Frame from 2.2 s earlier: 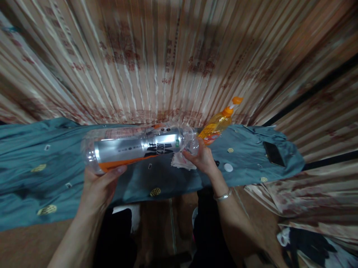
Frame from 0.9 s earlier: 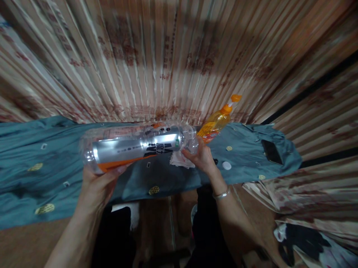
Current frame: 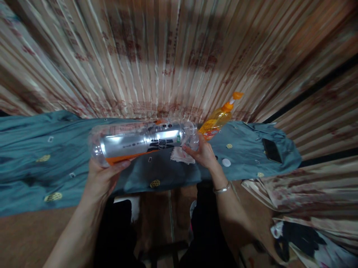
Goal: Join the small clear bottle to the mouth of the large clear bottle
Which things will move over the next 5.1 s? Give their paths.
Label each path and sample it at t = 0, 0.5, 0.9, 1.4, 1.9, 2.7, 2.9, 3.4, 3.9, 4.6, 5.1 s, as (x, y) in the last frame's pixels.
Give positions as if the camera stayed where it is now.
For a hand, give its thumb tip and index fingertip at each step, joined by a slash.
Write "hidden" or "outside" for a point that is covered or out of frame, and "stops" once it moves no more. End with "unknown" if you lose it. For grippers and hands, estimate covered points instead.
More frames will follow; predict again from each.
left hand: (135, 161)/(108, 128) (132, 164)/(110, 136) (133, 163)/(106, 131) (132, 163)/(107, 133) (132, 164)/(108, 136) stops

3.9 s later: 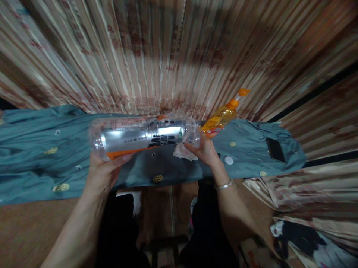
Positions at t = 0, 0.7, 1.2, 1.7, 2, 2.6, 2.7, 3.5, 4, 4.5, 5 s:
large clear bottle with silver and orange label: (142, 136) (142, 136) (142, 136) (142, 136) (142, 136) (142, 136) (142, 137) (142, 137) (146, 136) (148, 134) (150, 134)
left hand: (134, 156)/(114, 131) (134, 157)/(114, 132) (136, 156)/(114, 129) (135, 157)/(114, 131) (135, 157)/(110, 128) (135, 156)/(113, 130) (135, 156)/(112, 131) (136, 159)/(107, 127) (140, 158)/(114, 127) (139, 152)/(118, 126) (142, 151)/(119, 121)

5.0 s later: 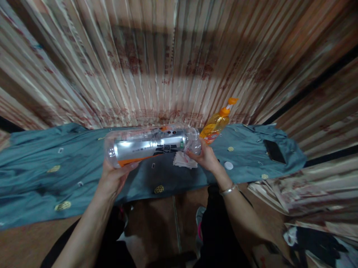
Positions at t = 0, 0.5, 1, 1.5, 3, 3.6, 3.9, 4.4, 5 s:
left hand: (142, 163)/(120, 136) (144, 167)/(122, 139) (143, 168)/(120, 139) (143, 169)/(122, 143) (142, 168)/(124, 149) (142, 164)/(124, 146) (140, 159)/(122, 140) (138, 157)/(126, 140) (134, 154)/(122, 140)

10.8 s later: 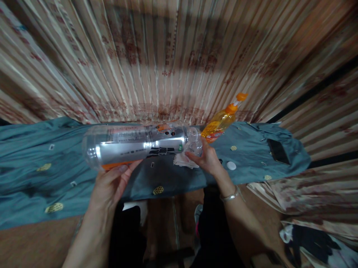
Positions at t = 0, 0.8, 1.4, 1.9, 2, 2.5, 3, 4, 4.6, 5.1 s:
left hand: (134, 159)/(121, 136) (133, 161)/(122, 139) (133, 161)/(121, 140) (134, 161)/(121, 139) (134, 163)/(120, 141) (136, 164)/(123, 145) (133, 164)/(121, 147) (134, 162)/(124, 143) (135, 163)/(122, 146) (134, 161)/(123, 146)

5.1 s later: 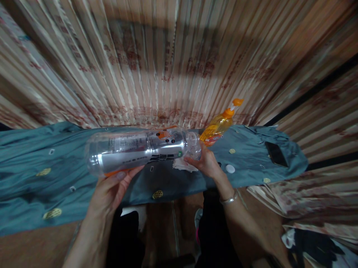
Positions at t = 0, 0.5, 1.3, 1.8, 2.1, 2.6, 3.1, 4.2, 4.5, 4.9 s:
left hand: (135, 166)/(123, 150) (135, 166)/(124, 148) (134, 168)/(121, 147) (132, 167)/(121, 146) (131, 166)/(121, 148) (135, 168)/(120, 148) (129, 169)/(119, 146) (124, 173)/(117, 151) (125, 173)/(116, 149) (126, 175)/(116, 152)

